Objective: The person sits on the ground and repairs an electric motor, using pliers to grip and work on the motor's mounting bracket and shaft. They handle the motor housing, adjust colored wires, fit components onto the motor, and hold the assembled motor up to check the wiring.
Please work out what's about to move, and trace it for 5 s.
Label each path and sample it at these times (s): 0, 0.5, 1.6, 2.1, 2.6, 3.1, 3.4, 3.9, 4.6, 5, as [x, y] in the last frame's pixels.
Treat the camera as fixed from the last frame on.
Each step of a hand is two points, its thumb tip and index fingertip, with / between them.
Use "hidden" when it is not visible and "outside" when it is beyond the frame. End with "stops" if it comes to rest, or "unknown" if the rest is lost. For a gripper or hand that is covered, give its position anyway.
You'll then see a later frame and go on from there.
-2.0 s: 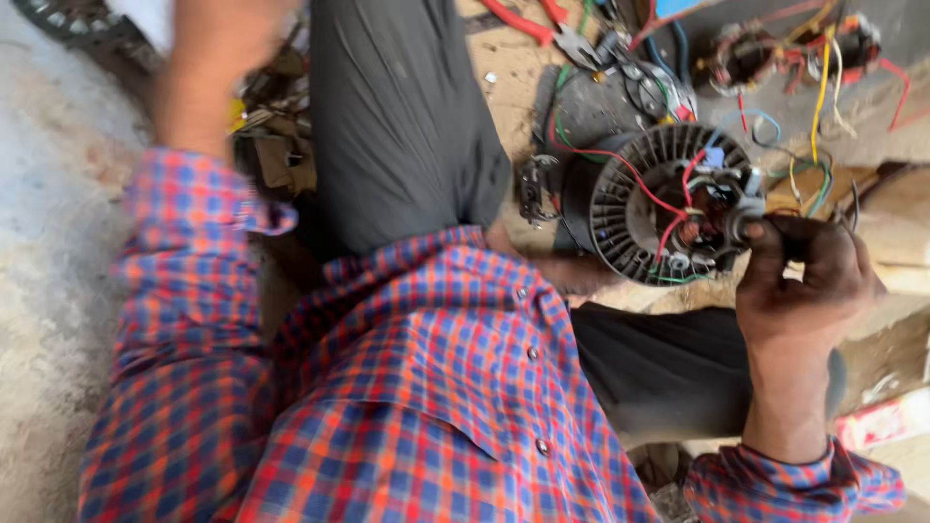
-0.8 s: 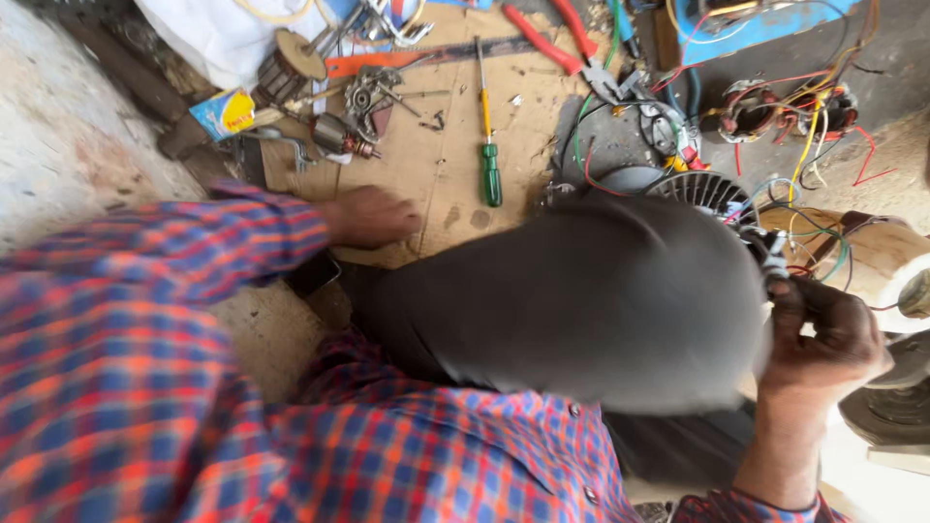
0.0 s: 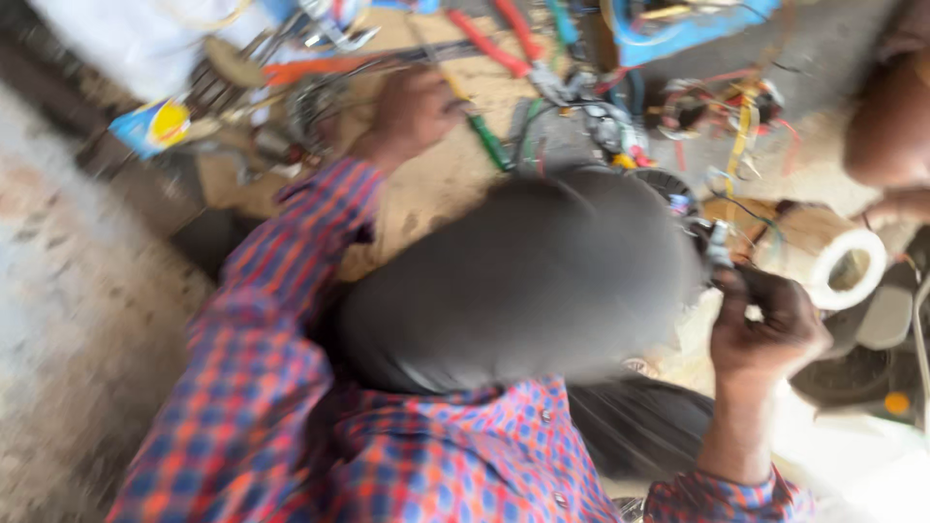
electric motor with black round housing and colored wires: [689, 221] [635, 253] stops
green and yellow screwdriver: [471, 113] [534, 144] stops
left hand: [474, 103]/[471, 85] [507, 35]/[497, 23] unknown
right hand: [733, 273]/[739, 280] [696, 284]/[713, 307] [720, 313]/[722, 289] [709, 317]/[719, 302] [697, 307]/[715, 302] [698, 298]/[712, 296] [698, 307]/[711, 295] [686, 295]/[710, 296] [699, 316]/[708, 299] [732, 337]/[740, 346]

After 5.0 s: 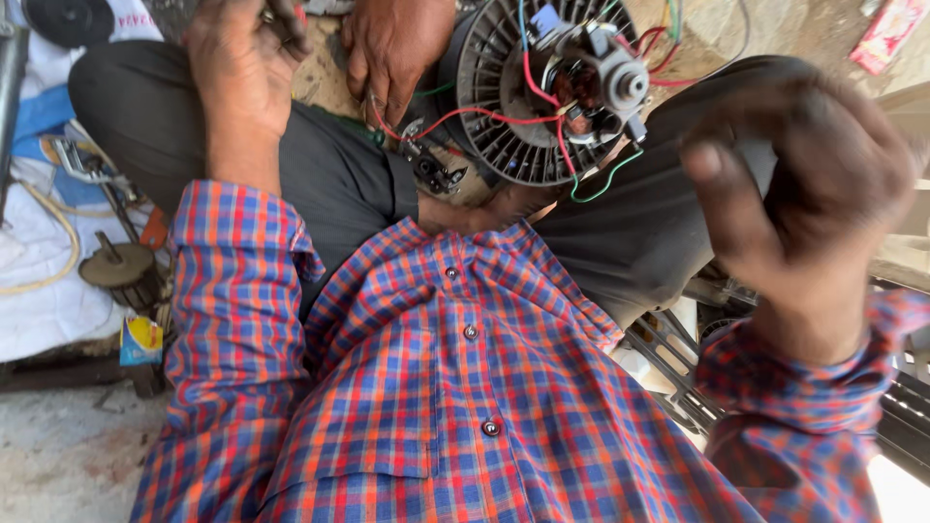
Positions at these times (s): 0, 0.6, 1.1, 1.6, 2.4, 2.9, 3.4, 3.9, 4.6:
electric motor with black round housing and colored wires: [559, 87] [559, 87] [559, 87] [559, 87] [559, 87] [559, 71] [552, 51] [552, 52] [540, 66]
black and white rotary switch: [432, 167] [435, 163] [434, 168] [433, 191] [378, 105] [394, 102] stops
left hand: outside [448, 176]/[444, 173] [415, 168]/[425, 175] [372, 182]/[405, 184] [398, 146]/[387, 132] outside outside outside outside
right hand: [682, 145]/[700, 146] [540, 235]/[531, 222] [515, 241]/[517, 216] [471, 237]/[495, 172] [678, 133]/[687, 133] [647, 92]/[669, 59] [628, 81]/[641, 39] [631, 86]/[642, 37] [631, 84]/[626, 42]

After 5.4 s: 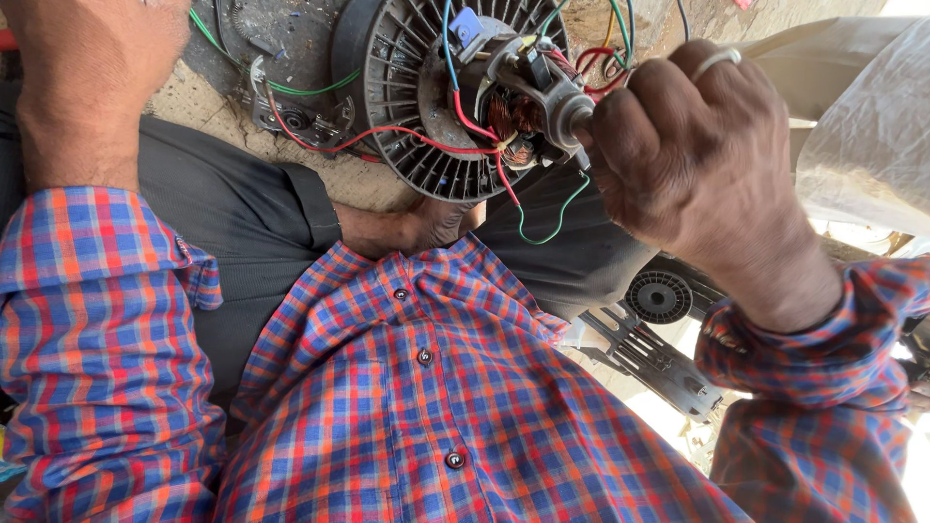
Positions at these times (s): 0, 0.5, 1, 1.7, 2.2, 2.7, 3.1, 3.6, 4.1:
electric motor with black round housing and colored wires: [487, 90] [482, 93] [484, 94] [484, 94] [477, 108] [432, 126] [440, 119] [441, 129] [434, 127]
right hand: [596, 129]/[627, 128] [591, 146]/[620, 142] [660, 164]/[650, 160] [616, 251]/[577, 256] [604, 186]/[660, 117] [563, 185]/[606, 128] [560, 183]/[609, 130] [563, 186]/[614, 128] [559, 191]/[609, 130]

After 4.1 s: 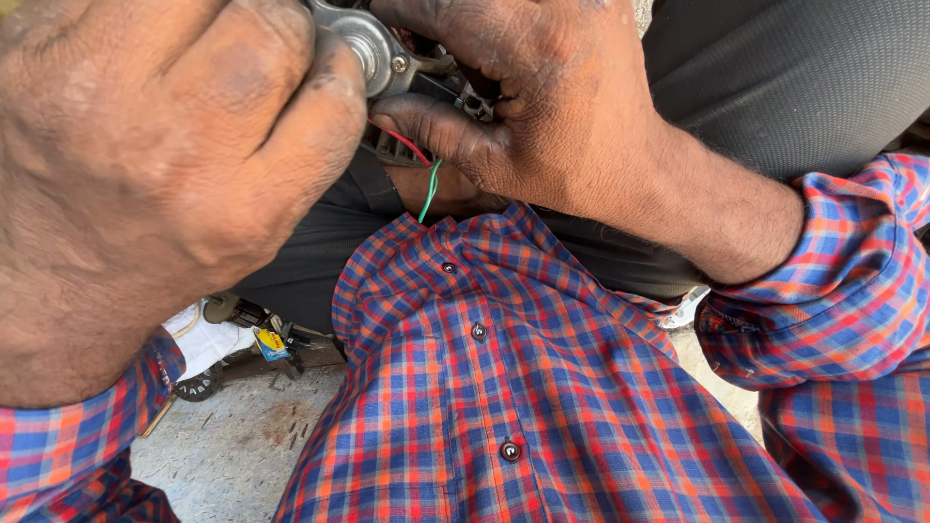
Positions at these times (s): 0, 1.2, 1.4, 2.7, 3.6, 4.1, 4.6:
electric motor with black round housing and colored wires: [381, 73] [395, 66] [393, 66] [407, 32] [435, 47] [311, 19] [294, 31]
left hand: [303, 96]/[315, 51] [315, 77]/[308, 48] [302, 75]/[299, 46] [282, 52]/[270, 31] [268, 146]/[224, 116] [192, 113]/[158, 81] [250, 26]/[235, 19]
right hand: [421, 138]/[396, 23] [403, 120]/[392, 11] [399, 117]/[386, 9] [383, 113]/outside [389, 111]/outside [358, 76]/[426, 65] [254, 118]/[289, 64]

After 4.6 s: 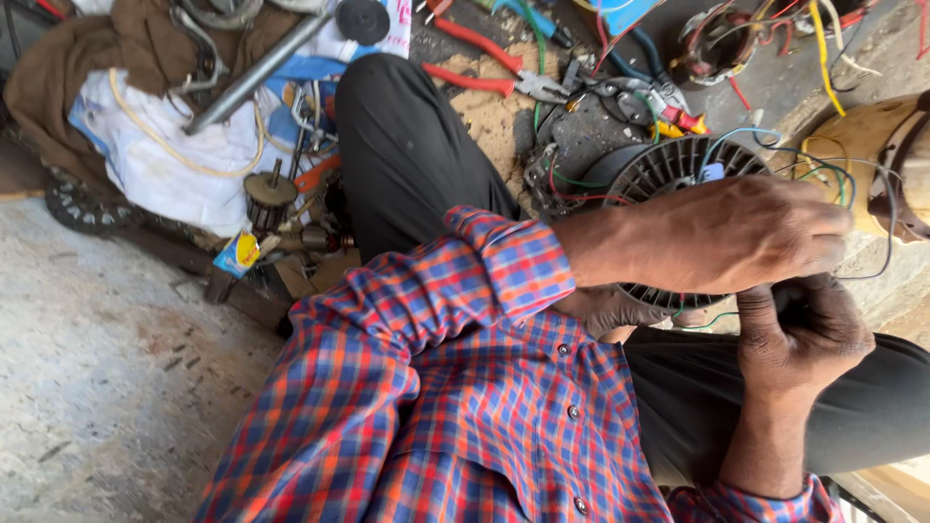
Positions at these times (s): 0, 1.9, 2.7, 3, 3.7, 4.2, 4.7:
electric motor with black round housing and colored wires: [695, 218] [676, 241] stops
red-handled pliers: [511, 77] [511, 77] [511, 77] [492, 126] [446, 245] [464, 247] [442, 207]
grey metal motor bracket with shaft: [201, 61] [135, 67] [546, 289] [573, 317] [597, 294] [589, 297] [596, 292]
left hand: [810, 263]/[798, 251] [165, 61]/[159, 45] [495, 133]/[486, 123] unknown
right hand: [746, 268]/[774, 269] [558, 279]/[538, 277] [590, 239]/[532, 266] [632, 279]/[555, 309] [660, 273]/[558, 281] [648, 278]/[550, 281] [654, 267]/[570, 270]

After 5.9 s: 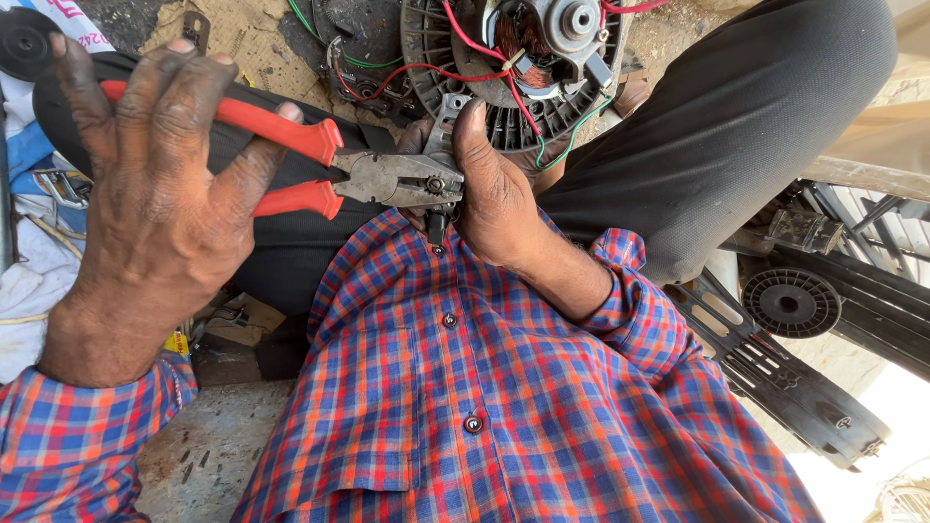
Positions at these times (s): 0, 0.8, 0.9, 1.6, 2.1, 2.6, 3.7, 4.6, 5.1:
red-handled pliers: [334, 174] [339, 181] [336, 182] [315, 202] [268, 15] [272, 2] stops
grey metal motor bracket with shaft: [443, 163] [434, 158] [427, 151] [472, 62] [485, 117] [528, 124] [545, 102] [444, 105] [441, 90]
left hand: [262, 176]/[288, 143] [299, 195]/[266, 179] [312, 207]/[270, 183] [310, 293]/[332, 229] [241, 41]/[214, 8] [466, 187]/[444, 138] [481, 156]/[491, 118] [398, 135]/[371, 143] [404, 109]/[384, 126]
right hand: [484, 107]/[399, 174] [481, 102]/[398, 171] [481, 103]/[398, 161] [438, 62]/[411, 47] [547, 50]/[441, 138] [520, 146]/[462, 127] [525, 122]/[496, 80] [437, 111]/[415, 153] [446, 80]/[420, 114]

